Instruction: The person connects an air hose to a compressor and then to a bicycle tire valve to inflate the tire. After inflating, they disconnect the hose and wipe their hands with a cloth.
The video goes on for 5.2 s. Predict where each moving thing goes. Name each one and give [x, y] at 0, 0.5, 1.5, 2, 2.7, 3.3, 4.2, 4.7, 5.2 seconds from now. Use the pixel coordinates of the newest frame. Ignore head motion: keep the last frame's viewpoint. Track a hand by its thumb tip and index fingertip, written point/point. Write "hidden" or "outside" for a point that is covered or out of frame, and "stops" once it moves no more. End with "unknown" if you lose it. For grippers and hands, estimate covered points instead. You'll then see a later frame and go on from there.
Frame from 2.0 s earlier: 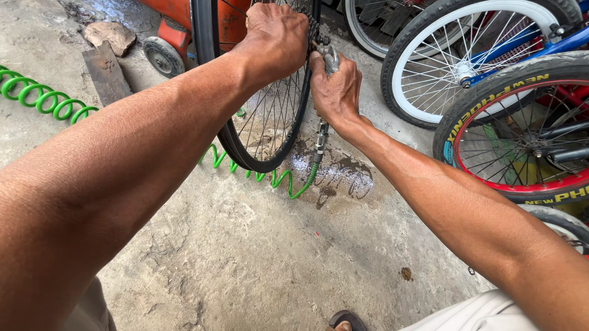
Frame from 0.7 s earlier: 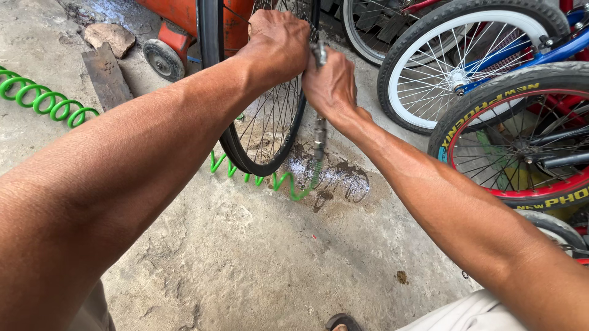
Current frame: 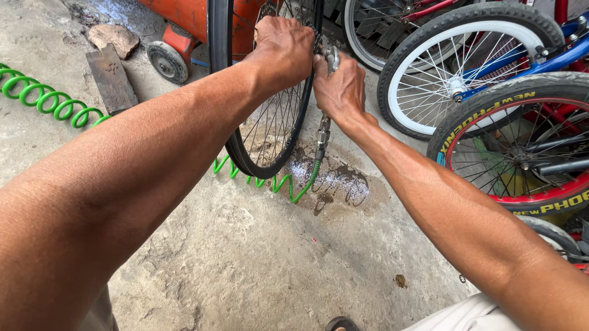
black spoked bicycle wheel: [269, 61] [268, 63] [267, 60] [268, 57] [268, 60] [267, 61] [267, 53] [265, 32] [261, 36]
green coiled air hose: [81, 116] [81, 117] [82, 115] [83, 116] [80, 115] [78, 115] [82, 113] [99, 104] [114, 110]
left hand: [304, 55]/[288, 53] [302, 53]/[287, 48] [302, 52]/[286, 46] [304, 54]/[289, 51] [296, 48]/[290, 41] [299, 46]/[291, 35] [298, 47]/[292, 40] [289, 59]/[286, 55] [286, 64]/[281, 62]
right hand: [321, 56]/[319, 71] [323, 54]/[320, 69] [319, 50]/[318, 64] [321, 51]/[320, 68] [326, 45]/[324, 69] [324, 49]/[323, 69] [325, 48]/[324, 64] [318, 55]/[318, 71] [314, 59]/[315, 74]

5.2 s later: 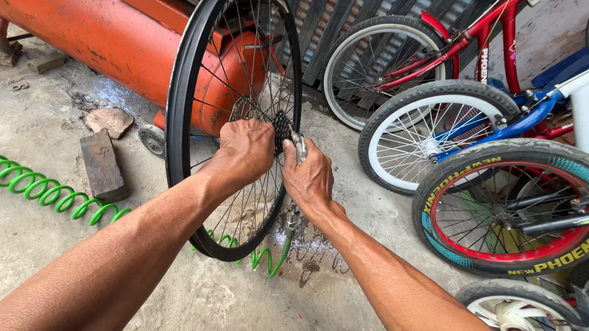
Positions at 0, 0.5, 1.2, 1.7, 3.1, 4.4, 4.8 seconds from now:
metal air blow gun: [299, 158] [292, 160] [300, 164] [296, 169] [300, 149] [297, 140] [299, 148]
green coiled air hose: [92, 209] [83, 208] [84, 208] [82, 208] [79, 207] stops
left hand: [263, 146]/[259, 145] [263, 144]/[260, 138] [263, 144]/[260, 144] [266, 144]/[261, 142] [264, 143]/[262, 144] [270, 138]/[266, 134] [264, 137]/[262, 137]
right hand: [285, 145]/[289, 156] [280, 145]/[284, 153] [293, 151]/[294, 162] [288, 156]/[288, 167] [291, 138]/[290, 154] [285, 127]/[284, 145] [292, 133]/[291, 148]

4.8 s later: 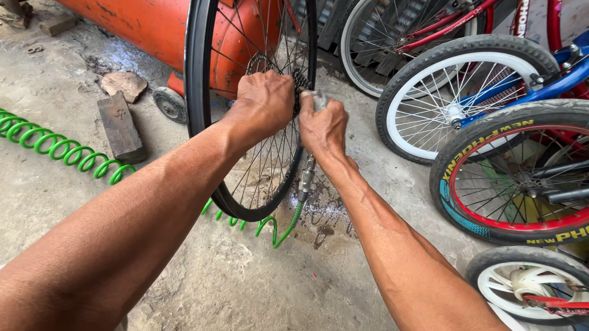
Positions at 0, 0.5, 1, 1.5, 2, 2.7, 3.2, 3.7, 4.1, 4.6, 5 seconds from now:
metal air blow gun: [318, 110] [327, 111] [324, 113] [324, 114] [329, 112] [326, 111] [327, 110] [320, 108] [322, 112] stops
left hand: [282, 98]/[279, 99] [284, 100]/[280, 101] [289, 91]/[285, 91] [292, 95]/[287, 96] [294, 92]/[288, 92] [292, 89]/[285, 92] [292, 93]/[284, 99] [290, 92]/[282, 93] [288, 87]/[282, 92] stops

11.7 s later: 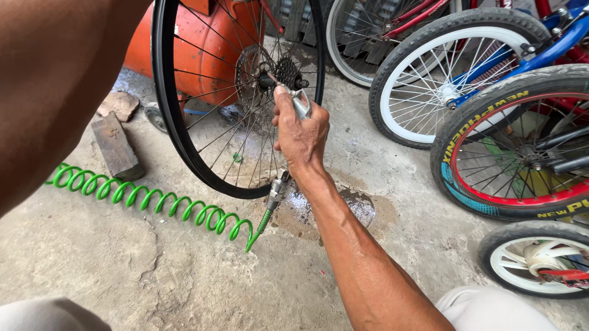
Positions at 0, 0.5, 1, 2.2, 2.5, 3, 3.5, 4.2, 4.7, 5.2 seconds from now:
metal air blow gun: [299, 110] [296, 99] [285, 79] [290, 71] [258, 17] outside hidden hidden hidden hidden
green coiled air hose: [138, 197] [144, 196] [111, 191] [93, 195] outside hidden hidden hidden hidden hidden
right hand: [280, 93]/[277, 110] [274, 80]/[271, 98] [264, 51]/[259, 74] [267, 32]/[259, 55] outside/[220, 10] outside unknown

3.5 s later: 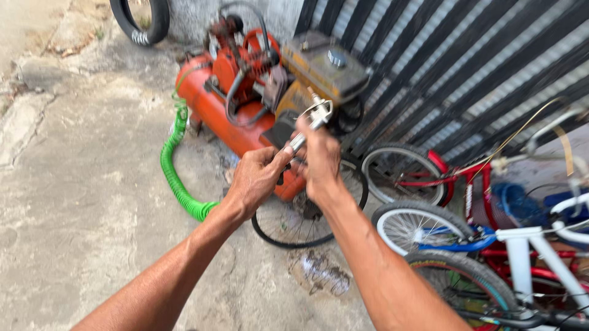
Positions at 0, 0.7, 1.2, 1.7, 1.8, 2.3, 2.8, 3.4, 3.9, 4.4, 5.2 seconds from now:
metal air blow gun: [311, 124] [322, 39] outside outside [278, 2] [229, 28] [233, 46] [241, 51] [245, 47] [311, 8] outside
green coiled air hose: [177, 188] [135, 116] [171, 66] [202, 71] [193, 66] [167, 62] [172, 64] [178, 66] [176, 61] [170, 14] [229, 20]
left hand: [291, 150]/[283, 172] [286, 59]/[284, 85] [288, 24]/[281, 35] [248, 36]/[244, 49] [238, 40]/[232, 53] [210, 79]/[201, 81] [209, 97]/[208, 99] [207, 88]/[209, 90] [196, 95]/[197, 95] [276, 30]/[283, 42] [330, 2]/[328, 24]
right hand: [306, 119]/[300, 130] [315, 65]/[310, 69] [300, 11]/[291, 24] [282, 17]/[278, 28] [270, 20]/[267, 31] [226, 41]/[227, 49] [228, 54]/[229, 63] [235, 59]/[236, 68] [239, 55]/[239, 63] [291, 19]/[287, 29] outside

